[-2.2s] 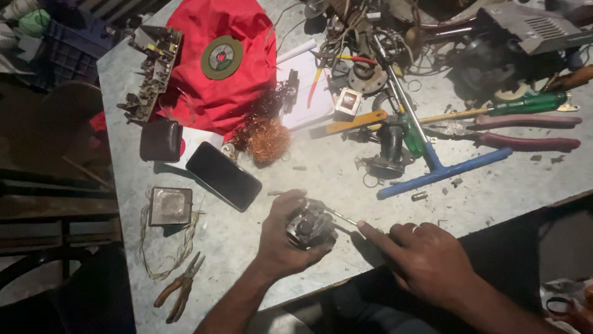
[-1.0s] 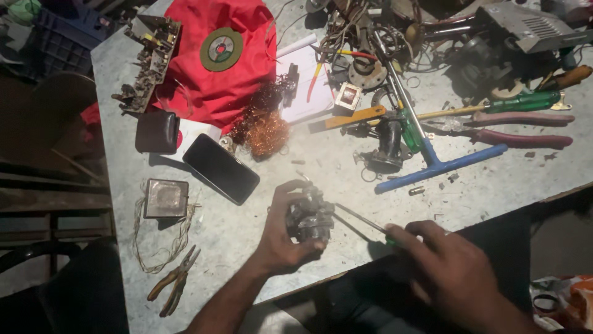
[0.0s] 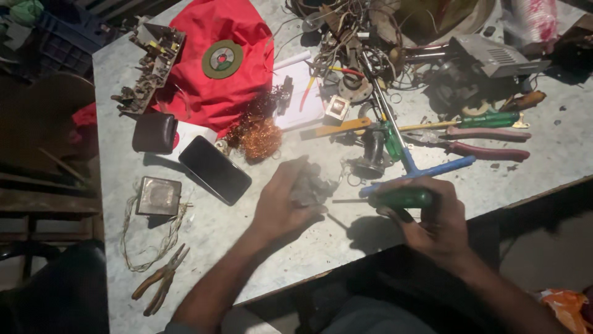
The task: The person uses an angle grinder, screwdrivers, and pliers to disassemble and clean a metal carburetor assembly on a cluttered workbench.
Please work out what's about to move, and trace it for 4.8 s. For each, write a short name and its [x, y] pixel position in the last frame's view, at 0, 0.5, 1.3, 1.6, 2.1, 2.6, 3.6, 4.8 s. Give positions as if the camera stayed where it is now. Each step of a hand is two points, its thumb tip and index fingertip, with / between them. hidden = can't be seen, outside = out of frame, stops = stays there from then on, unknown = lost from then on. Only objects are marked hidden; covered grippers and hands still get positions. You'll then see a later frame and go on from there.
small metal carburetor body: [311, 188] [316, 196] [321, 193] [315, 194] [319, 201] hidden hidden hidden
green-handled screwdriver with steel shaft: [385, 199] [362, 196] [349, 194] [350, 201] [350, 213] hidden hidden [284, 197]
left hand: [326, 212]/[306, 156] [321, 215]/[323, 165] [323, 213]/[333, 167] [325, 207]/[329, 169] [319, 223]/[330, 178] [324, 223]/[339, 187] [318, 196]/[318, 181] [323, 188]/[326, 176]
right hand: [383, 213]/[408, 183] [371, 208]/[383, 173] [348, 209]/[345, 176] [346, 218]/[319, 191] [365, 230]/[344, 203] [341, 227]/[306, 212] [284, 200]/[247, 185] [316, 192]/[269, 171]

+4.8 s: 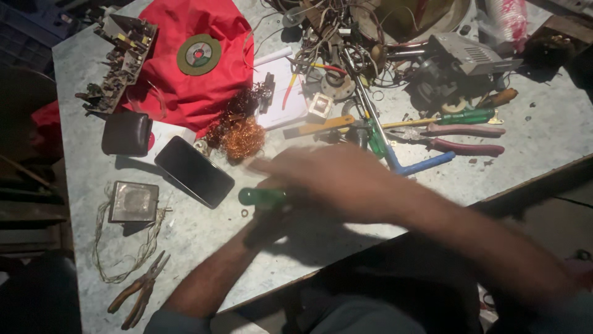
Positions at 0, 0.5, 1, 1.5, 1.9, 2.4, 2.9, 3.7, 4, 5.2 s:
green-handled screwdriver with steel shaft: [269, 197] [271, 191] [275, 181] [281, 180] [298, 189] [297, 183] [300, 178] [310, 171] [317, 166] [292, 169]
pink-handled combination pliers: [445, 138] [433, 142] [428, 134] [323, 122] [317, 162] [289, 166] [282, 129] [290, 157] [312, 88] [451, 99]
left hand: [309, 187]/[311, 175] [300, 195]/[308, 179] [290, 186]/[301, 176] [281, 189]/[296, 185] [277, 202]/[289, 190] [289, 204]/[297, 192] [302, 194]/[304, 183] [311, 189]/[317, 178] [307, 181]/[319, 167] [308, 187]/[318, 184]
right hand: [307, 190]/[258, 169] [440, 147]/[428, 124] [463, 155]/[444, 116] [358, 132]/[346, 86] [373, 141]/[338, 121] [326, 163]/[342, 133] [312, 150]/[349, 125] [349, 143]/[344, 121] [358, 129]/[365, 96] [458, 124]/[471, 70]

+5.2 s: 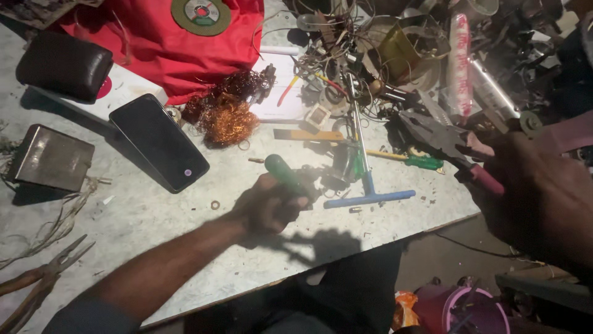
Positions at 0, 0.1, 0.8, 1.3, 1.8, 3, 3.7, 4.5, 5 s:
green-handled screwdriver with steel shaft: [287, 176] [287, 184] [291, 181] [317, 186] [333, 175] [290, 176] [292, 185] [303, 191] [291, 191]
pink-handled combination pliers: [468, 156] [466, 156] [378, 154] [345, 170] [369, 136] [476, 160] [471, 164] [388, 165] [394, 165]
left hand: [302, 199]/[309, 197] [305, 200]/[311, 200] [300, 203]/[315, 197] [310, 202]/[323, 191] [323, 201]/[325, 190] [307, 202]/[310, 198] [305, 206]/[310, 203] [305, 209]/[318, 206] [300, 211]/[313, 208]
right hand: [468, 177]/[485, 139] [461, 175]/[477, 133] [395, 177]/[428, 156] [403, 182]/[384, 158] [394, 168]/[405, 143] [484, 179]/[508, 161] [476, 189]/[498, 188] [393, 188]/[424, 155] [404, 193]/[434, 156]

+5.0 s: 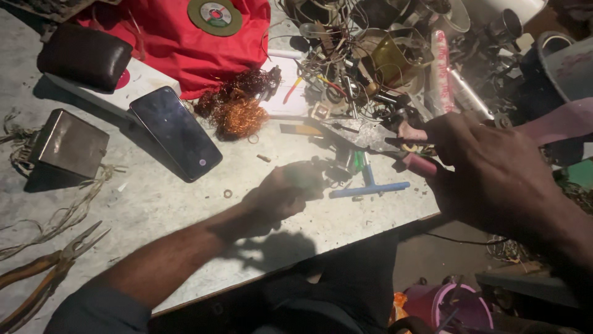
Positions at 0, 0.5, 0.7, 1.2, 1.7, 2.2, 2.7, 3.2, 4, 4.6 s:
green-handled screwdriver with steel shaft: [299, 177] [295, 192] [301, 186] [323, 177] [317, 168] [310, 174] [303, 171] [303, 177] [314, 174] [316, 171]
pink-handled combination pliers: [398, 147] [387, 145] [372, 133] [360, 142] [347, 133] [385, 144] [404, 150] [401, 153] [468, 86] [472, 125]
left hand: [307, 196]/[321, 192] [309, 194]/[326, 187] [308, 193]/[330, 184] [320, 187]/[325, 180] [319, 184]/[336, 167] [322, 189]/[331, 188] [315, 192]/[326, 190] [313, 198]/[326, 198] [315, 189]/[325, 189] [325, 193]/[330, 181]
right hand: [407, 171]/[433, 138] [402, 163]/[428, 141] [385, 159]/[419, 132] [404, 148]/[398, 126] [387, 139]/[394, 128] [401, 167]/[433, 152] [421, 176]/[450, 148] [416, 178]/[448, 154] [405, 169]/[398, 133] [472, 162]/[495, 142]

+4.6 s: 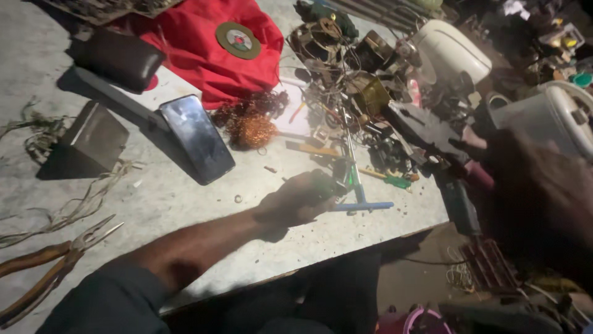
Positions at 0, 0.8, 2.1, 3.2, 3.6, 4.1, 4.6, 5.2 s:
green-handled screwdriver with steel shaft: [322, 186] [286, 192] [303, 205] [309, 194] [311, 190] [297, 193] [295, 201] [302, 209]
pink-handled combination pliers: [461, 153] [442, 236] [395, 192] [381, 207] [426, 204] [434, 207] stops
left hand: [329, 207]/[335, 196] [317, 203]/[322, 206] [317, 219]/[324, 212] [331, 208]/[333, 204] [319, 213]/[324, 211] [318, 220]/[325, 214] [321, 218]/[327, 217] [329, 218]/[332, 219]
right hand: [462, 184]/[480, 168] [437, 256]/[444, 231] [408, 207]/[432, 183] [434, 206]/[399, 168] [433, 221]/[460, 202] [442, 225]/[467, 220] [440, 228]/[465, 222] [439, 228]/[464, 224]

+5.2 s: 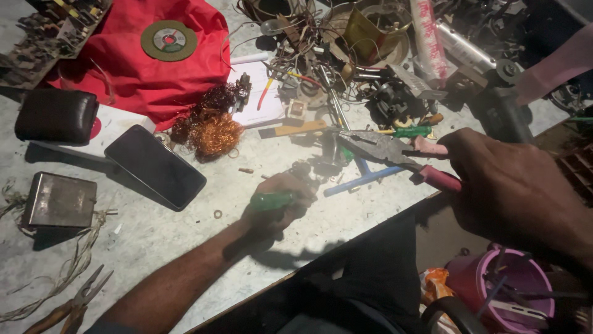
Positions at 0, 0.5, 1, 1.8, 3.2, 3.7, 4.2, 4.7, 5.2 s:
green-handled screwdriver with steel shaft: [275, 200] [297, 181] [306, 170] [319, 164] [298, 192] [289, 184] [294, 174] [290, 191] [279, 183]
pink-handled combination pliers: [415, 160] [351, 184] [328, 179] [333, 164] [335, 190] [308, 195] [350, 195] [390, 254] [407, 206]
left hand: [308, 201]/[311, 201] [311, 206]/[315, 201] [307, 190]/[314, 183] [311, 192]/[320, 172] [311, 196]/[315, 187] [305, 188]/[310, 187] [301, 187]/[319, 182] [302, 201]/[319, 195] [301, 198]/[302, 194]
right hand: [430, 181]/[463, 166] [373, 203]/[400, 164] [406, 196]/[408, 167] [386, 190]/[392, 144] [376, 196]/[404, 168] [360, 186]/[365, 164] [403, 216]/[420, 179] [377, 250]/[403, 208] [420, 239]/[433, 208]

